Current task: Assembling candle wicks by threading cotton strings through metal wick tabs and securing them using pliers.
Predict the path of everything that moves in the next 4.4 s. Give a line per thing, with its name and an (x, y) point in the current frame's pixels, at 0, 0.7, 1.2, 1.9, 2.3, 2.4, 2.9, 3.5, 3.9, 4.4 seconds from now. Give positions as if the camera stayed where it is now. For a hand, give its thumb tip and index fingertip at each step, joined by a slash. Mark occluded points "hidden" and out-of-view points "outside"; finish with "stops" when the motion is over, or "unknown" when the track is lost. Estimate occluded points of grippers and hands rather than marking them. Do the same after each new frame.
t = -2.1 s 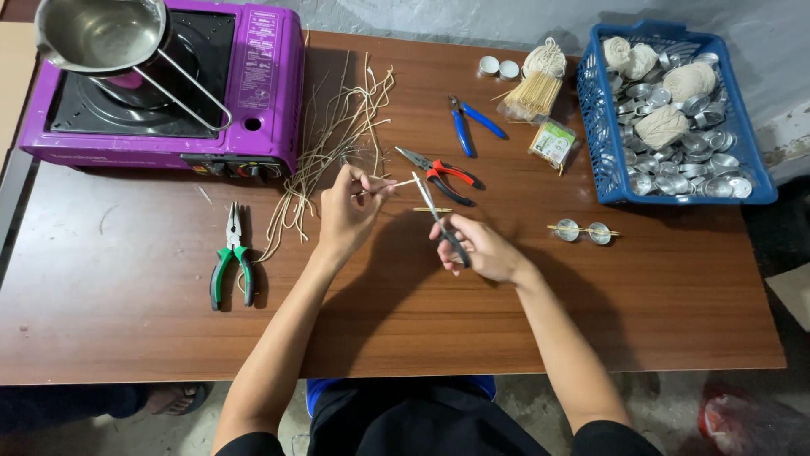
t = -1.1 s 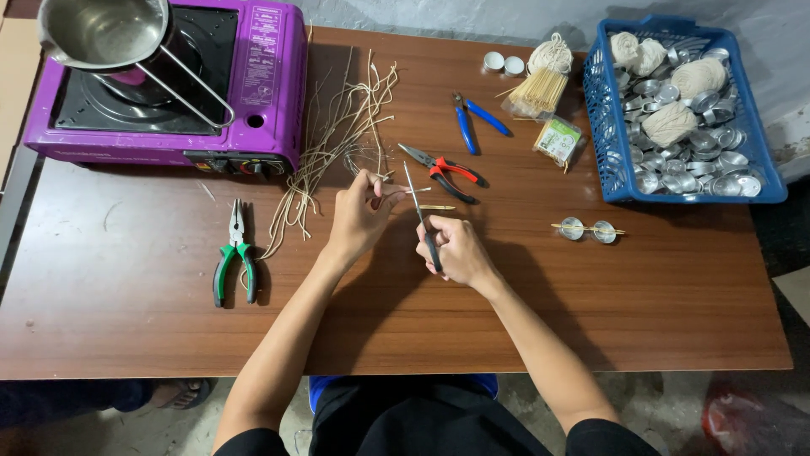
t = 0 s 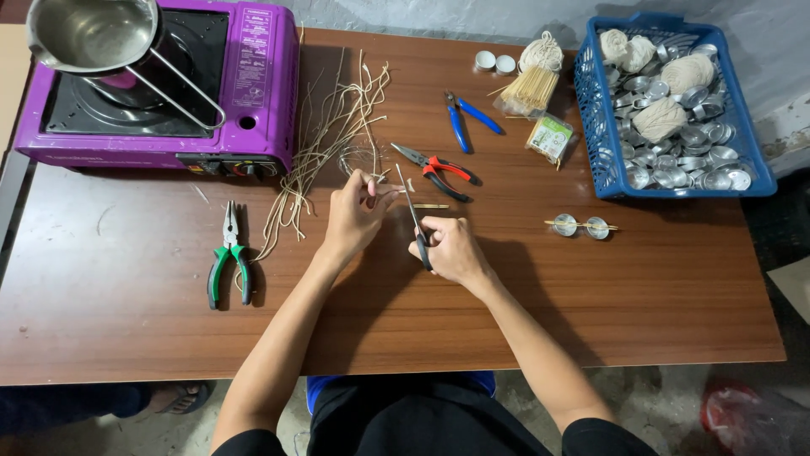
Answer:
black-handled scissors: (415, 220) (517, 186) stops
long cotton string: (376, 193) (343, 195) (321, 196) stops
short cotton wick piece: (410, 185) (409, 178) (412, 175) (406, 179) (421, 186) (424, 189) (425, 190) (426, 192) stops
left hand: (397, 197)/(372, 193) (382, 204)/(375, 192) (406, 177)/(400, 178) (406, 186)/(406, 176) (417, 195)/(417, 183) (423, 198)/(414, 184) (424, 200)/(421, 189) (423, 203)/(422, 193) (420, 206)/(416, 194) (420, 210)/(402, 194)
right hand: (418, 243)/(416, 245) (517, 210)/(529, 203) (520, 214)/(530, 194) (433, 213)/(438, 202) (443, 206)/(440, 194) (446, 206)/(442, 197) (440, 210)/(440, 202) (440, 208)/(442, 202) (437, 210)/(435, 205) (438, 210)/(433, 205)

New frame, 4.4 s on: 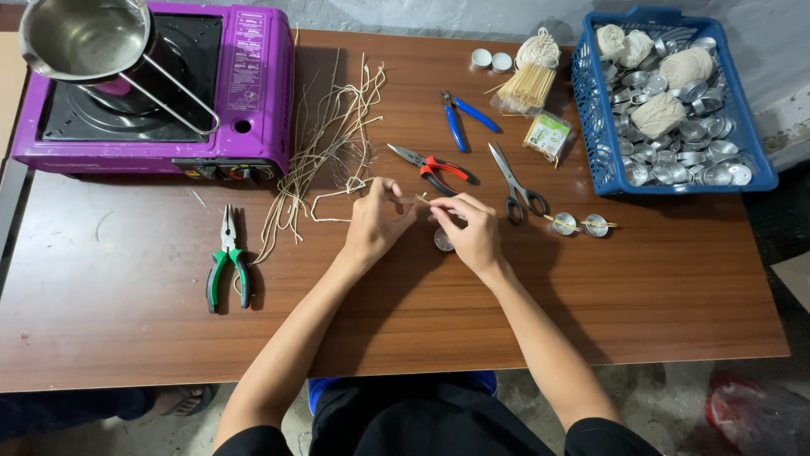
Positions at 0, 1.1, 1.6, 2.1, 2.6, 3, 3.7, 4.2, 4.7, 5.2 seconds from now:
short cotton wick piece: (423, 196) (424, 199) (432, 197) (426, 204) (426, 218) (427, 219) (428, 217) (429, 226) stops
wooden wick-holder stick: (430, 204) (429, 200) (435, 196) (429, 209) (429, 219) (430, 220) (433, 218) (438, 227) stops
left hand: (416, 210)/(398, 194) (423, 211)/(399, 200) (426, 202)/(408, 187) (432, 208)/(432, 201) (432, 215)/(429, 208) (433, 212)/(430, 208) (430, 209)/(427, 204) (430, 216)/(427, 214) (432, 219)/(431, 221) (426, 212)/(427, 220)
right hand: (434, 210)/(428, 205) (434, 204)/(428, 195) (440, 205)/(437, 195) (433, 212)/(431, 204) (432, 222)/(427, 216) (433, 223)/(430, 218) (434, 209)/(427, 207) (436, 217)/(430, 216) (433, 216)/(431, 220) (436, 215)/(433, 222)

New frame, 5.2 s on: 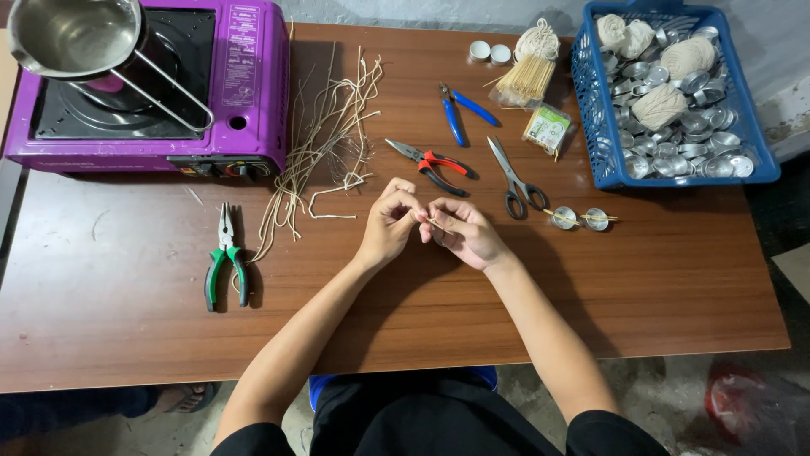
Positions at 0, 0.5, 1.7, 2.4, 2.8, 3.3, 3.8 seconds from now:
short cotton wick piece: (425, 220) (428, 218) (428, 207) (438, 204) (445, 220) (446, 232) (446, 234)
wooden wick-holder stick: (434, 223) (435, 220) (429, 206) (439, 203) (445, 218) (446, 232) (446, 232)
left hand: (424, 208)/(425, 215) (419, 204)/(421, 210) (430, 216)/(425, 201) (427, 212)/(426, 201) (430, 222)/(433, 215) (429, 234)/(430, 228) (428, 236)/(429, 228)
right hand: (434, 210)/(431, 218) (439, 206)/(429, 212) (434, 206)/(431, 206) (449, 204)/(446, 200) (461, 221)/(457, 220) (462, 234)/(459, 234) (464, 234)/(461, 234)

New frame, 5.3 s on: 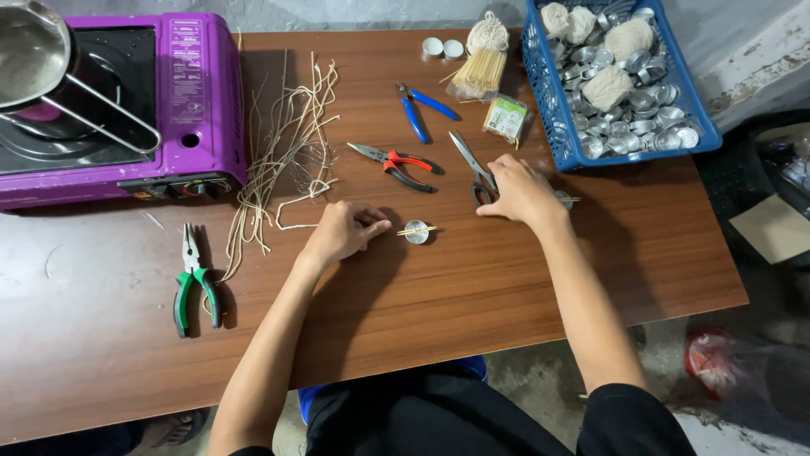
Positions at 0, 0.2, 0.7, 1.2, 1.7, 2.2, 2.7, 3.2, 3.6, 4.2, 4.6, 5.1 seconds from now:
black-handled scissors: (478, 172) (469, 161) (431, 129) (459, 149) stops
short cotton wick piece: (416, 232) (416, 232) (416, 232) (416, 232) (414, 231) (432, 226) (487, 205) stops
wooden wick-holder stick: (416, 231) (416, 231) (416, 231) (416, 231) (414, 230) (430, 226) (486, 204) stops
aluminium tealight cup: (416, 232) (416, 232) (416, 232) (416, 232) (413, 233) (431, 225) (487, 205) stops
red and black needle-nose pliers: (389, 160) (389, 160) (389, 160) (370, 120) stops
left hand: (385, 227)/(383, 220) (383, 228)/(382, 220) (384, 221)/(381, 217) (375, 215)/(370, 217) stops
right hand: (480, 214)/(490, 168) (475, 202)/(474, 166) (422, 183)/(426, 153) (377, 158)/(388, 127) (426, 251)/(417, 209) (435, 245)/(429, 216) (488, 225)/(485, 197) (492, 223)/(488, 194) (519, 199)/(518, 183) (539, 206)/(537, 200) (537, 198)/(535, 200) (534, 198)/(534, 199)

